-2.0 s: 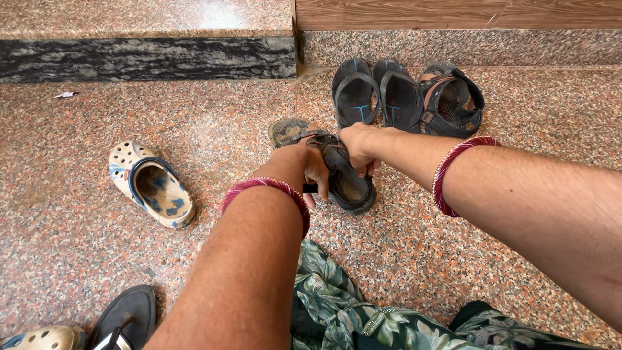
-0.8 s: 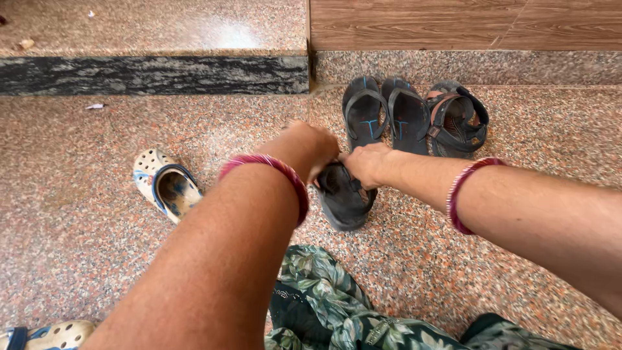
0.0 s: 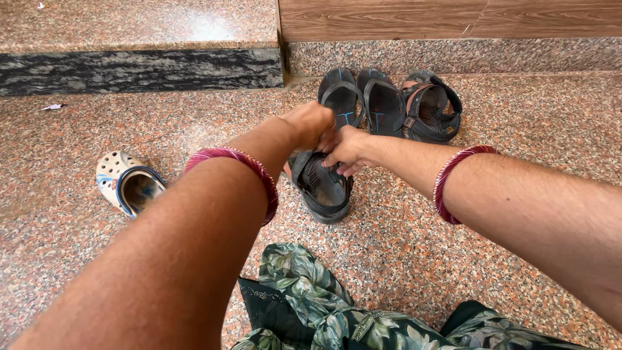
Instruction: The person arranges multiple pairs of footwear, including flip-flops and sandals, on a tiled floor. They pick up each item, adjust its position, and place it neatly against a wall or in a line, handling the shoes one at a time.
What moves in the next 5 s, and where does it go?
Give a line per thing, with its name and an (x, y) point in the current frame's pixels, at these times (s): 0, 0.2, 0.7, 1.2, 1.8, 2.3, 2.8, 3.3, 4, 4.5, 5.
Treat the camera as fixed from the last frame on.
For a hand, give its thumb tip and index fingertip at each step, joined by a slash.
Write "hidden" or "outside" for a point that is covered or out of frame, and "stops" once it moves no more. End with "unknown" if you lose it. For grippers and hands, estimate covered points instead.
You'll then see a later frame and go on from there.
black and brown strapped sandal: (316, 175) (315, 176) (313, 174) (317, 177) (327, 181) (381, 145) (503, 86) (590, 56) (586, 37) (542, 59) (523, 65)
left hand: (313, 144)/(320, 148) (315, 145)/(333, 111) (333, 166)/(330, 132) (316, 172)/(316, 152) (323, 167)/(314, 142) (364, 117)/(361, 92) (491, 71)/(481, 35) (565, 69)/(575, 26) (553, 49)/(565, 20) (518, 77)/(521, 54) (502, 87)/(503, 62)
right hand: (324, 165)/(324, 154) (321, 165)/(330, 153) (324, 164)/(337, 159) (327, 172)/(342, 164) (335, 161)/(339, 157) (372, 121)/(376, 116) (514, 59)/(505, 42) (601, 55)/(606, 40) (599, 42)/(597, 28) (562, 68)/(558, 58) (540, 75)/(532, 70)

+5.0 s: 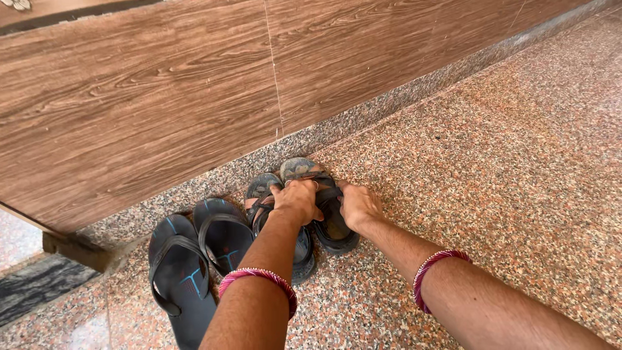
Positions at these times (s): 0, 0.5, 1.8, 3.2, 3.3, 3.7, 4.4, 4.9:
black and brown strapped sandal: (323, 204) (323, 213) (294, 277) stops
left hand: (322, 219)/(313, 189) (323, 228)/(314, 194) outside outside outside outside unknown
right hand: (347, 196)/(341, 187) (347, 215)/(342, 192) outside outside outside unknown

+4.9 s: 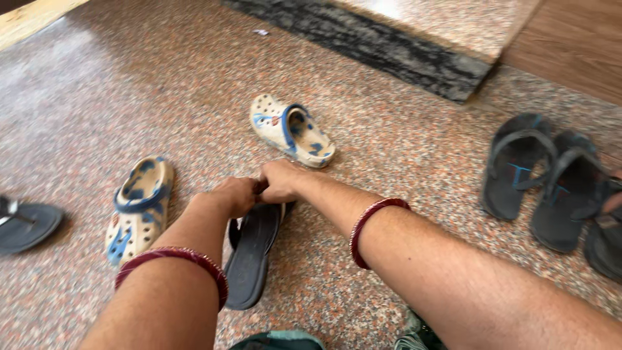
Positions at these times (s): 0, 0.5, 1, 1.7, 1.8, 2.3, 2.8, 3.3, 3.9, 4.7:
black flip-flop with white-striped strap: (256, 238) (370, 193) (530, 192) outside outside outside outside outside outside outside
left hand: (255, 198)/(259, 190) (374, 157)/(366, 154) (554, 147)/(528, 139) outside outside outside outside outside outside outside
right hand: (261, 202)/(265, 191) (395, 163)/(391, 138) (559, 187)/(576, 170) outside outside outside outside outside outside outside

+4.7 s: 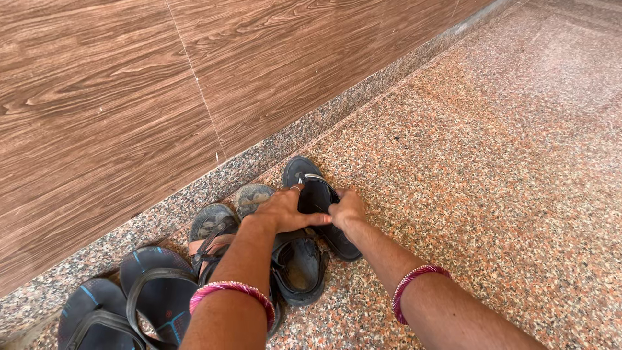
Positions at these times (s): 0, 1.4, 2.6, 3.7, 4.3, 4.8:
left hand: (329, 224)/(298, 191) (311, 230)/(291, 191) (280, 242)/(286, 205) (269, 294)/(266, 211) (238, 288)/(246, 225) (269, 321)/(259, 230)
right hand: (335, 208)/(337, 191) (342, 222)/(338, 196) (311, 240)/(321, 232) (270, 258)/(275, 252) (274, 269)/(265, 254) (274, 291)/(271, 281)

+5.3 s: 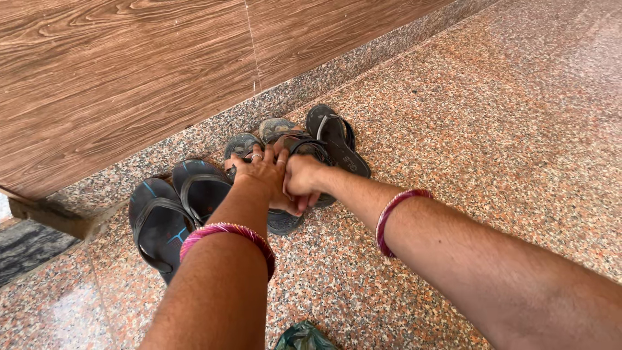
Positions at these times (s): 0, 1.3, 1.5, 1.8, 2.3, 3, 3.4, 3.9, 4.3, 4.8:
black flip-flop with white-striped strap: (336, 141) (339, 145) (334, 141) (348, 143) (345, 147) (349, 147) (345, 140) (347, 142) (350, 135) (352, 135)
left hand: (299, 222)/(285, 150) (315, 159)/(322, 131) (313, 165)/(326, 134) (319, 162)/(336, 127) (340, 136)/(359, 122) (340, 137)/(347, 126) (327, 130)/(344, 115) (328, 133)/(342, 116) (351, 159)/(347, 135) (349, 156)/(348, 134)
right hand: (294, 195)/(291, 194) (336, 167)/(342, 149) (305, 173)/(316, 168) (319, 162)/(345, 149) (357, 145)/(365, 137) (344, 136)/(345, 138) (327, 131)/(323, 129) (334, 133)/(344, 127) (349, 153)/(360, 148) (353, 148)/(365, 136)

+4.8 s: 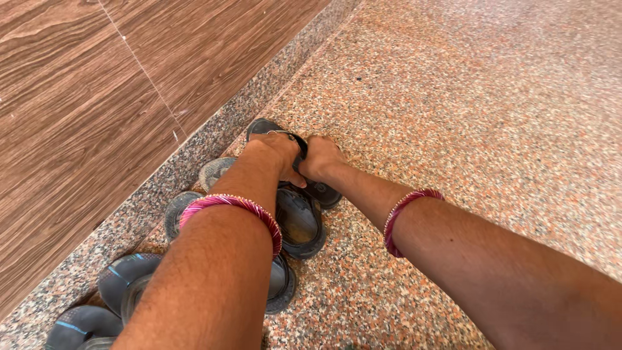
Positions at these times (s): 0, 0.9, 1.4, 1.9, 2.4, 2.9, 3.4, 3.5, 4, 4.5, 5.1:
black flip-flop with white-striped strap: (295, 162) (298, 155) (299, 156) (302, 155) (298, 153) (293, 150) (291, 152) (290, 151) (287, 149) (287, 152) (293, 150)
left hand: (300, 190)/(291, 160) (325, 212)/(310, 174) (331, 203)/(317, 168) (355, 190)/(345, 158) (317, 197)/(309, 162) (301, 173)/(307, 144) (286, 162)/(292, 144) (284, 164)/(289, 147) (284, 167)/(289, 151) (282, 155)/(284, 137) (282, 153)/(285, 138)
right hand: (303, 174)/(312, 153) (322, 200)/(321, 201) (325, 187)/(326, 186) (349, 177)/(363, 171) (314, 183)/(322, 175) (313, 169)/(325, 158) (309, 163)/(302, 145) (309, 161)/(300, 144) (310, 171)/(305, 162) (309, 156)/(302, 137) (314, 153)/(303, 129)

